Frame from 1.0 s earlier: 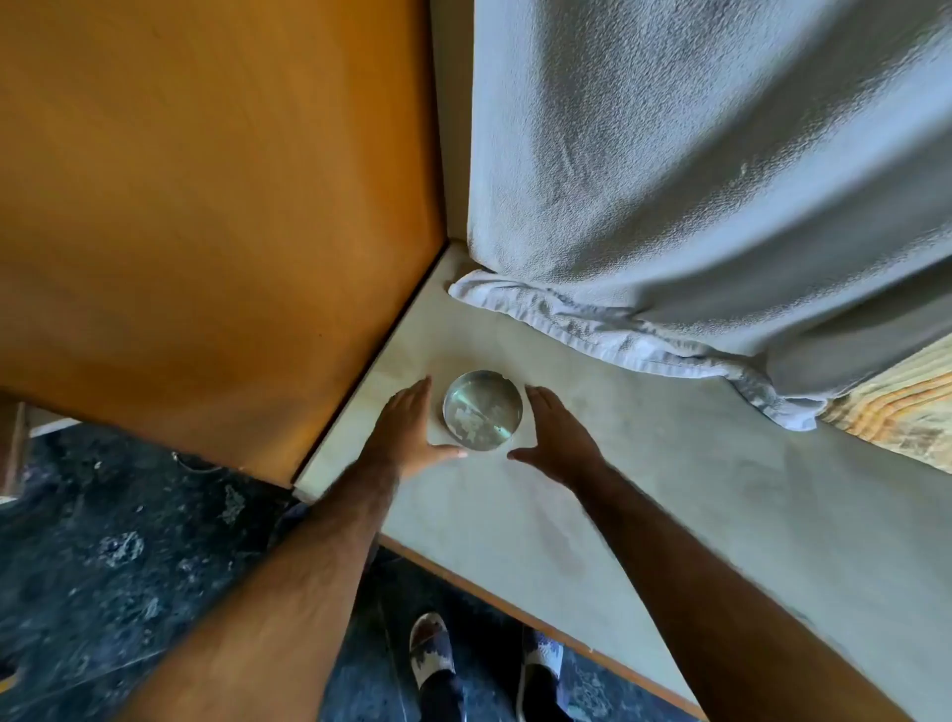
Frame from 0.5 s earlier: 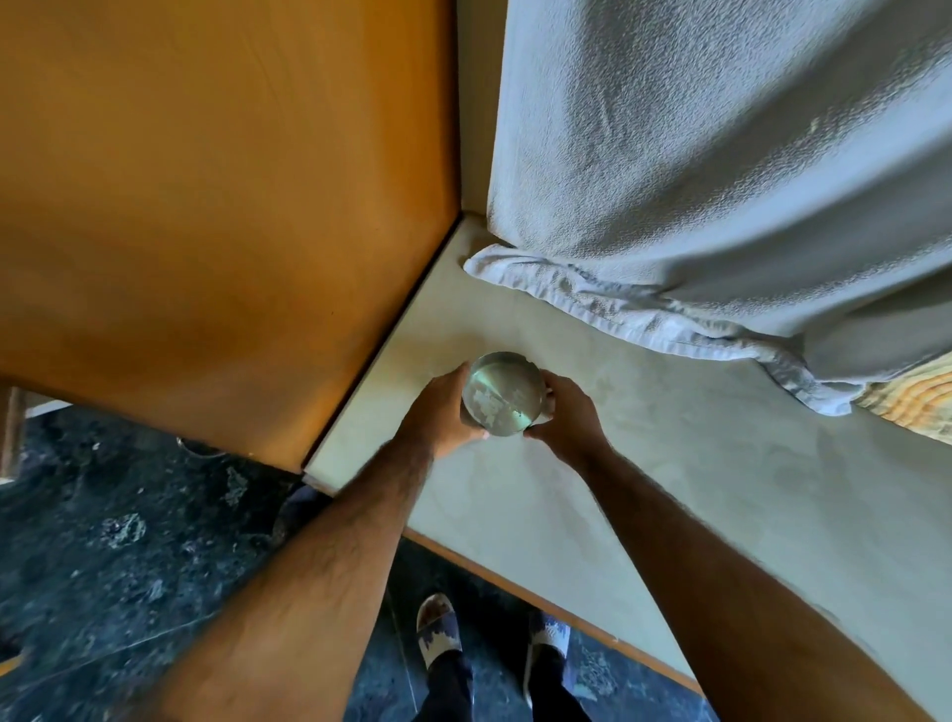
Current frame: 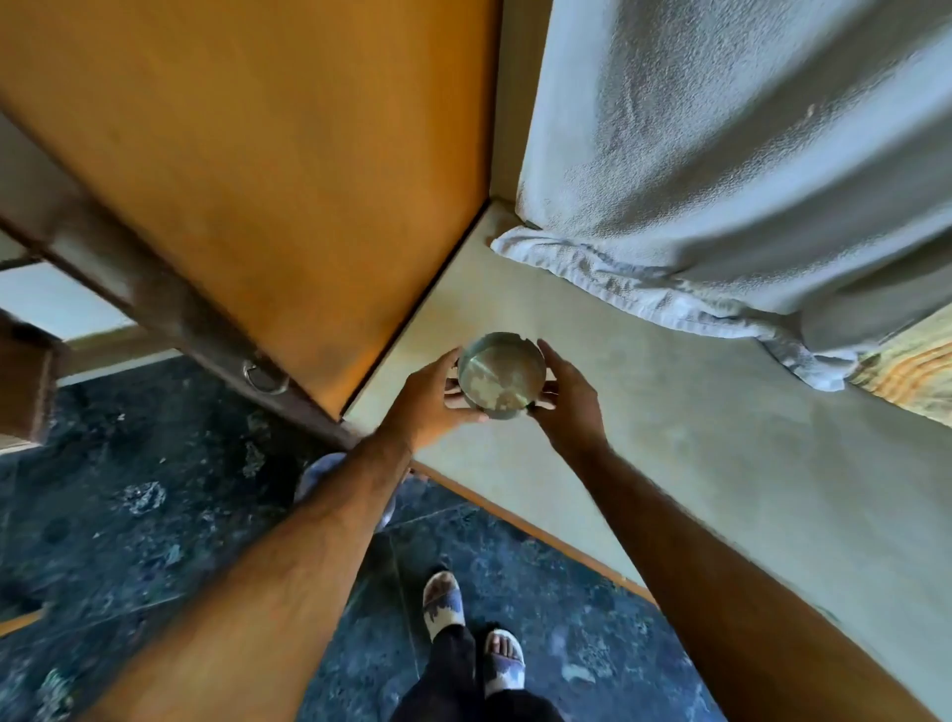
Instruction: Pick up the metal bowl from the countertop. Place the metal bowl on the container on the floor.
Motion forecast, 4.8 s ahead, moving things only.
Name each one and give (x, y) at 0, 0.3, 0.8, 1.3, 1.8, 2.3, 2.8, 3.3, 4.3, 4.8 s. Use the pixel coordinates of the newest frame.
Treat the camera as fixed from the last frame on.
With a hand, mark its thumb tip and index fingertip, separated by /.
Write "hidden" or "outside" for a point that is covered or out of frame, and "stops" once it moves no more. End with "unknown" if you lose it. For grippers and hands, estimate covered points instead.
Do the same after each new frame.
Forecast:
round metal bowl: (500, 375) (442, 437) (289, 504) (301, 487) (317, 492) (320, 483) (322, 480) (318, 482) (321, 491) (315, 481)
left hand: (484, 422)/(465, 354) (412, 478)/(398, 410) (252, 530)/(250, 482) (284, 507)/(277, 488) (302, 490)/(303, 501) (307, 488)/(308, 501) (310, 491)/(308, 502) (306, 493)/(306, 505) (311, 503)/(313, 511) (302, 500)/(305, 504)
right hand: (527, 412)/(542, 342) (480, 466)/(476, 402) (329, 517)/(325, 473) (328, 500)/(335, 479) (333, 482)/(337, 487) (338, 483)/(340, 483) (335, 485)/(342, 472) (333, 487)/(335, 474) (335, 492)/(341, 480) (330, 483)/(335, 467)

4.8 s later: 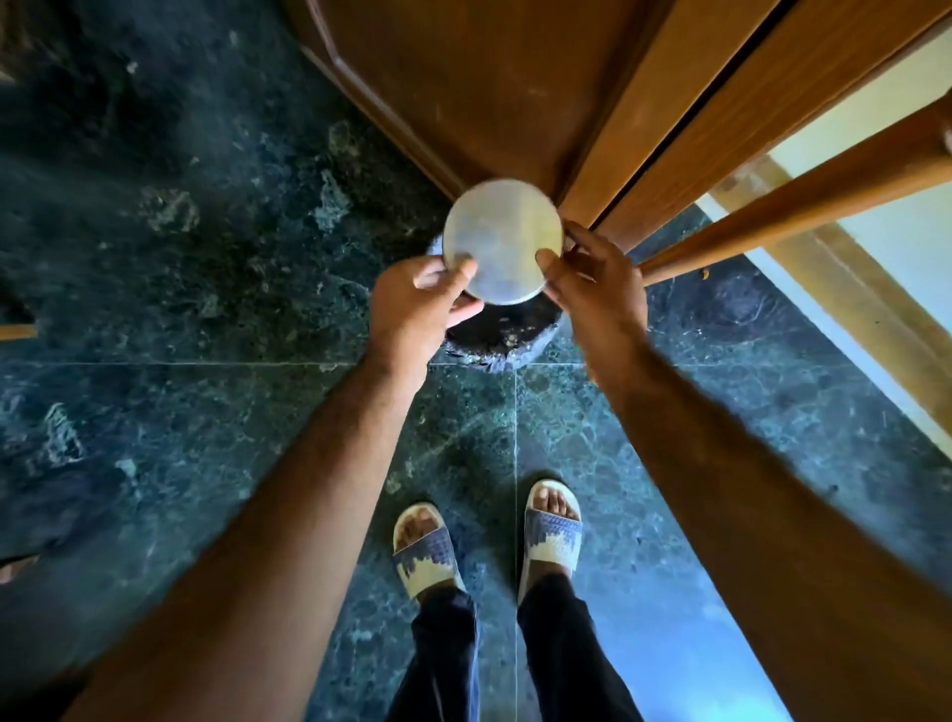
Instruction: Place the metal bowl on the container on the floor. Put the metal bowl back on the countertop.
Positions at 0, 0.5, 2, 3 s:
round metal bowl: (503, 241) (499, 299) hidden hidden
left hand: (466, 275)/(467, 285) (473, 319)/(473, 333) unknown
right hand: (534, 255)/(549, 226) (524, 308)/(533, 292) unknown

